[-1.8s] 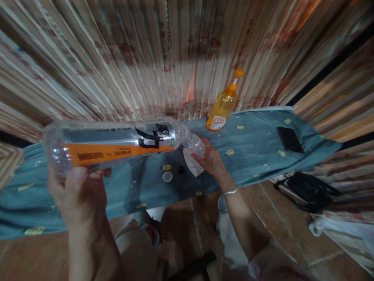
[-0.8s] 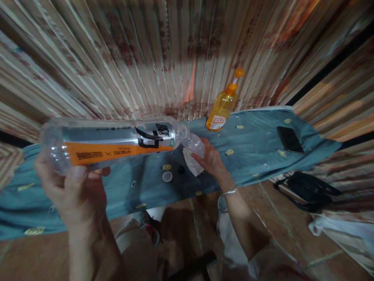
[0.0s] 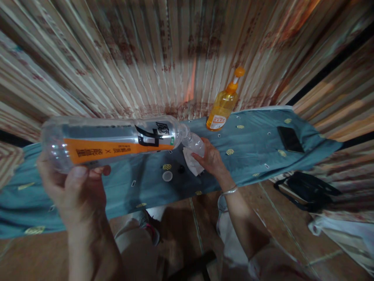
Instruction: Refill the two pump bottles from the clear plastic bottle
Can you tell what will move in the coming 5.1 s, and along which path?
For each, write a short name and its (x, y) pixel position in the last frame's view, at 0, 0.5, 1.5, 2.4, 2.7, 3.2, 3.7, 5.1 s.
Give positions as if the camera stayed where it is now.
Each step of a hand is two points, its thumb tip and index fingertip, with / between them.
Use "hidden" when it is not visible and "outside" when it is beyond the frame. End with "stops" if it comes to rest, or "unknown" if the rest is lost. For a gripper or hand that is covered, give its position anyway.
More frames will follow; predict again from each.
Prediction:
left hand: (98, 167)/(62, 144) (101, 169)/(63, 145) (102, 168)/(66, 148) (104, 172)/(63, 140) (105, 173)/(63, 140) (103, 174)/(63, 139) (104, 172)/(64, 143) (101, 170)/(62, 142)

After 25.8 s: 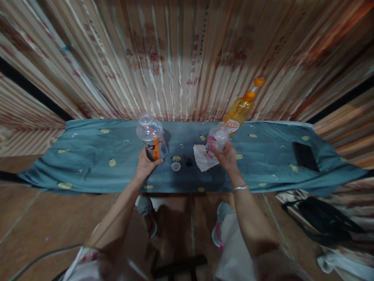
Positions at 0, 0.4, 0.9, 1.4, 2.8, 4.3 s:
small clear bottle with pink label: (217, 140) (217, 142) (219, 142) hidden (208, 146) (200, 144)
small black bottle cap: (189, 163) (189, 163) (188, 162) (188, 158) (207, 129) (200, 134)
left hand: (162, 160)/(150, 149) (153, 164)/(149, 162) (189, 167)/(191, 157) (189, 161)/(191, 156) (212, 134)/(208, 127) (210, 154)/(198, 134)

